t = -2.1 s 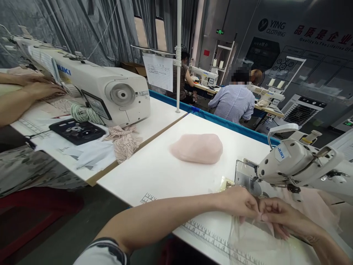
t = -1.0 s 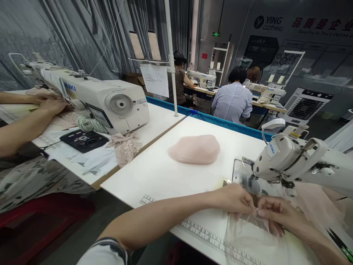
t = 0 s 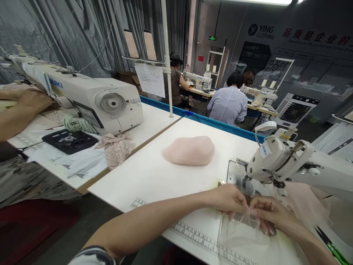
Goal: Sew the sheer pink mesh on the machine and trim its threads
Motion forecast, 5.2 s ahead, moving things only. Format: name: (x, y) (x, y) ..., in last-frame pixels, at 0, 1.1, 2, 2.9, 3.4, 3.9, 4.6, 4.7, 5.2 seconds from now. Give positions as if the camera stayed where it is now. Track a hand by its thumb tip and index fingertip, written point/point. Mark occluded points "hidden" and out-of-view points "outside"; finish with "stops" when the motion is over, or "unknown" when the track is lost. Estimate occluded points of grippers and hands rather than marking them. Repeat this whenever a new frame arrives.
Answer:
sheer pink mesh piece: (243, 233) (243, 233) (246, 235) (247, 224) (243, 224) (240, 222) (245, 222) (245, 221) (249, 221)
left hand: (253, 218)/(246, 219) (254, 219)/(246, 219) (254, 216)/(247, 217) (249, 202)/(247, 205) (246, 201)/(246, 203) (247, 199)/(239, 200) (248, 199)/(240, 202) (248, 200)/(242, 202) (250, 202)/(245, 202)
right hand: (250, 212)/(253, 217) (250, 212)/(254, 217) (252, 210)/(254, 216) (252, 205)/(254, 206) (250, 204)/(249, 205) (249, 202)/(248, 201) (252, 206)/(249, 204) (254, 207)/(250, 204) (255, 208)/(251, 206)

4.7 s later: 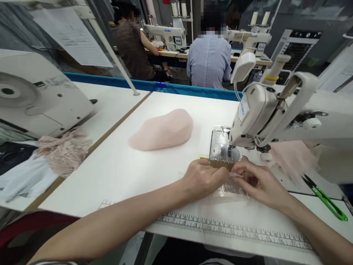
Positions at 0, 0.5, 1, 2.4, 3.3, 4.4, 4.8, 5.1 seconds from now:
sheer pink mesh piece: (226, 195) (230, 195) (229, 195) (240, 190) (234, 185) (236, 177) stops
left hand: (229, 173)/(223, 176) (231, 175)/(226, 175) (229, 175)/(229, 174) (230, 182)/(236, 176) (229, 174)/(234, 168) (232, 176)/(233, 163) (233, 174)/(232, 162) (233, 173)/(232, 160)
right hand: (235, 178)/(232, 175) (237, 179)/(233, 178) (245, 188)/(237, 192) (237, 166)/(235, 167) (248, 169)/(235, 162) (245, 166)/(235, 155) stops

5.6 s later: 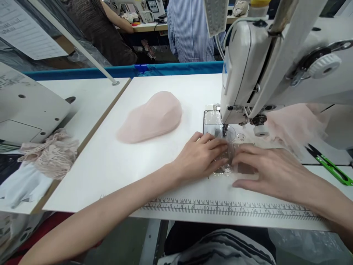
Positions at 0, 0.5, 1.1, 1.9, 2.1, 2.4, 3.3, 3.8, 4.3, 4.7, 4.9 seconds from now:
sheer pink mesh piece: (231, 151) (234, 144) (232, 140) (227, 150) (227, 150) (226, 148) (225, 140) (224, 139) stops
left hand: (228, 160)/(229, 147) (224, 141)/(224, 149) (229, 145)/(231, 148) (219, 163)/(228, 157) (218, 163)/(227, 156) (218, 160)/(228, 152) (222, 158)/(225, 147) (220, 155)/(224, 146) (220, 151)/(224, 142) (221, 149)/(223, 139) (221, 148)/(223, 138)
right hand: (236, 169)/(235, 163) (235, 152)/(240, 152) (241, 142)/(233, 140) (241, 157)/(230, 160) (242, 157)/(230, 159) (243, 154)/(230, 156) (236, 150)/(229, 145) (232, 149)/(229, 143) (232, 147)/(230, 140) (233, 145)/(230, 138) (233, 145)/(229, 137)

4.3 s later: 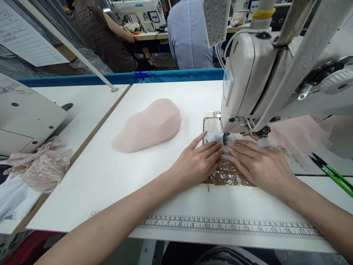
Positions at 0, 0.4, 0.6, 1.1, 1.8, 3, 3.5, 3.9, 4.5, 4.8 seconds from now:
sheer pink mesh piece: (225, 146) (225, 146) (225, 145) (225, 145) (233, 155) (226, 150) (226, 149) (225, 149) (221, 148) (224, 151)
left hand: (221, 162)/(225, 152) (222, 159)/(224, 148) (222, 158)/(224, 147) (222, 159)/(225, 147) (229, 173)/(227, 154) (232, 173)/(228, 149) (233, 172)/(227, 148) (231, 170)/(227, 147) (223, 167)/(223, 164) (231, 175)/(228, 152)
right hand: (234, 157)/(231, 149) (234, 154)/(231, 147) (234, 155)/(231, 146) (234, 155)/(230, 145) (261, 149)/(244, 151) (248, 157)/(232, 144) (247, 157)/(232, 143) (247, 157)/(232, 144) (239, 160)/(229, 159) (238, 157)/(232, 158)

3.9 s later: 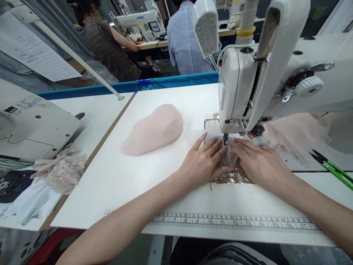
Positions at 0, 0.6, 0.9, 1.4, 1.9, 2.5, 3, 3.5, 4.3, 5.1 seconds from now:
sheer pink mesh piece: (225, 149) (221, 148) (224, 150) (225, 150) (221, 151) (222, 150) (222, 147) (221, 147) (220, 144) (218, 140)
left hand: (232, 169)/(227, 147) (224, 166)/(223, 163) (232, 173)/(228, 151) (231, 155)/(228, 152) (219, 167)/(227, 157) (219, 167)/(227, 157) (220, 164)/(227, 154) (218, 167)/(227, 159) (220, 167)/(227, 157) (222, 166)/(225, 156)
right hand: (247, 156)/(232, 144) (238, 159)/(229, 158) (238, 155)/(232, 157) (236, 154)/(232, 154) (240, 162)/(231, 163) (241, 162)/(232, 164) (242, 160)/(233, 161) (239, 160)/(231, 159) (236, 158)/(230, 153) (244, 156)/(229, 152)

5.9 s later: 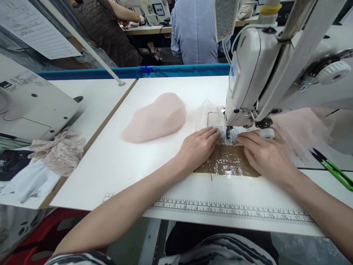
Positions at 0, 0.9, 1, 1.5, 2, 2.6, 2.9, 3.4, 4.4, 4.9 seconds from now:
sheer pink mesh piece: (214, 122) (213, 162) (213, 163) (232, 181) (235, 194) (224, 193) (221, 198) (223, 201) (227, 230) (219, 225)
left hand: (217, 141)/(220, 133) (206, 132)/(208, 142) (205, 131)/(209, 140) (243, 250)/(256, 245) (233, 193)/(225, 163) (230, 179)/(223, 174) (227, 172)/(222, 172) (226, 168)/(226, 169) (226, 201)/(226, 202) (222, 195)/(224, 199)
right hand: (248, 143)/(237, 140) (231, 174)/(216, 165) (231, 173)/(216, 165) (234, 162)/(226, 162) (255, 174)/(237, 171) (252, 215)/(250, 173) (251, 224)/(246, 181) (241, 227)/(239, 187) (277, 231)/(276, 209) (266, 239)/(262, 212)

